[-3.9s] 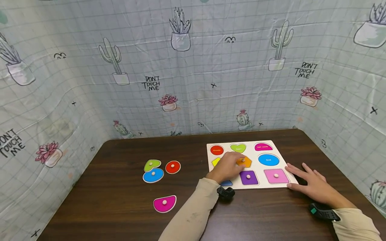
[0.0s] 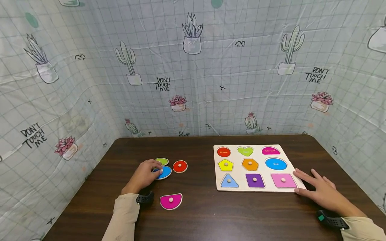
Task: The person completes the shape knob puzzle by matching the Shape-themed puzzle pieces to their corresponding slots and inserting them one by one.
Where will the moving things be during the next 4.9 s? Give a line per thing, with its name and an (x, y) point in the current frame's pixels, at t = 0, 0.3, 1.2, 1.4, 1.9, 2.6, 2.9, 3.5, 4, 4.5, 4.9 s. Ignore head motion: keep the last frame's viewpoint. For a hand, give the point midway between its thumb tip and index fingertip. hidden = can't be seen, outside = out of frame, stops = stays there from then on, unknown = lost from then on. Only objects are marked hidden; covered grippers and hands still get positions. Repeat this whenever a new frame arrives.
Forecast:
blue oval puzzle piece: (162, 173) (164, 172) (167, 170) (169, 169) (183, 166) (204, 162) (210, 161) (231, 161) (249, 161) (258, 161) (266, 160)
left hand: (164, 170) (165, 169) (169, 168) (170, 168) (185, 163) (205, 159) (210, 158) (231, 159) (248, 159) (256, 159) (264, 157)

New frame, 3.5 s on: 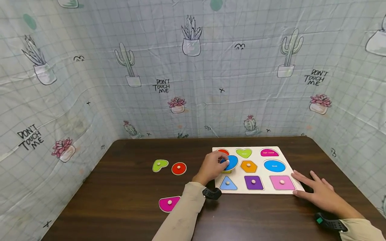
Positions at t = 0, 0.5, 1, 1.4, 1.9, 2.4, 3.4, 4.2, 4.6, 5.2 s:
blue oval puzzle piece: (230, 163) (248, 163) (257, 163) (265, 162) (273, 161) (273, 161) (276, 164) stops
left hand: (230, 161) (247, 161) (256, 161) (263, 159) (271, 159) (272, 160) (275, 162) (275, 164) (274, 165) (275, 161)

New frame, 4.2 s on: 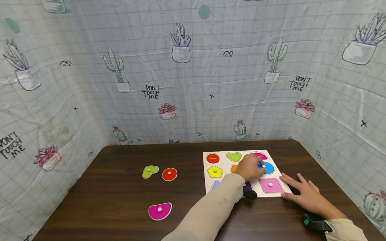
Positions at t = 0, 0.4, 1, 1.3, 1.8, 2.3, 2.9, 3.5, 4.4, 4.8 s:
left hand: (264, 167) (263, 167) (264, 164) (256, 161) (240, 163) (219, 166) (185, 162) (172, 168) (172, 171) (172, 171)

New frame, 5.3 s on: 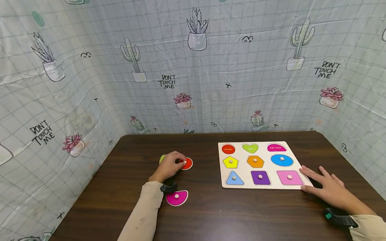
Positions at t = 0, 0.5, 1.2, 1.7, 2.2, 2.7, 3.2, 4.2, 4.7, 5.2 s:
red circle puzzle piece: (186, 163) (186, 163) (187, 160) (186, 159) (187, 159) (196, 157) (207, 154) (220, 149) (223, 147) (226, 147)
left hand: (188, 161) (188, 160) (188, 158) (188, 157) (189, 157) (197, 155) (207, 152) (220, 148) (223, 146) (226, 146)

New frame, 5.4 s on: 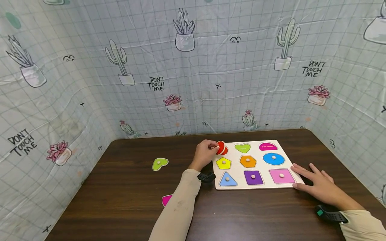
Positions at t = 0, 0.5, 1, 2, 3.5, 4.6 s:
left hand: (219, 147) (221, 147) (221, 147) (222, 148) (192, 153) (164, 156)

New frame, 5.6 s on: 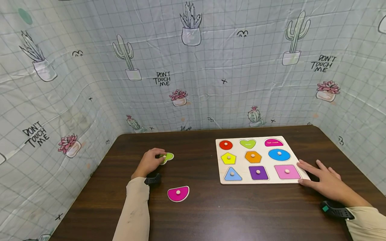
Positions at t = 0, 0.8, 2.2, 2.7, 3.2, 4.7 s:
green heart puzzle piece: (166, 157) (166, 156) (171, 150) (174, 151) (177, 151) (204, 146)
left hand: (168, 155) (168, 154) (172, 149) (175, 150) (179, 150) (205, 146)

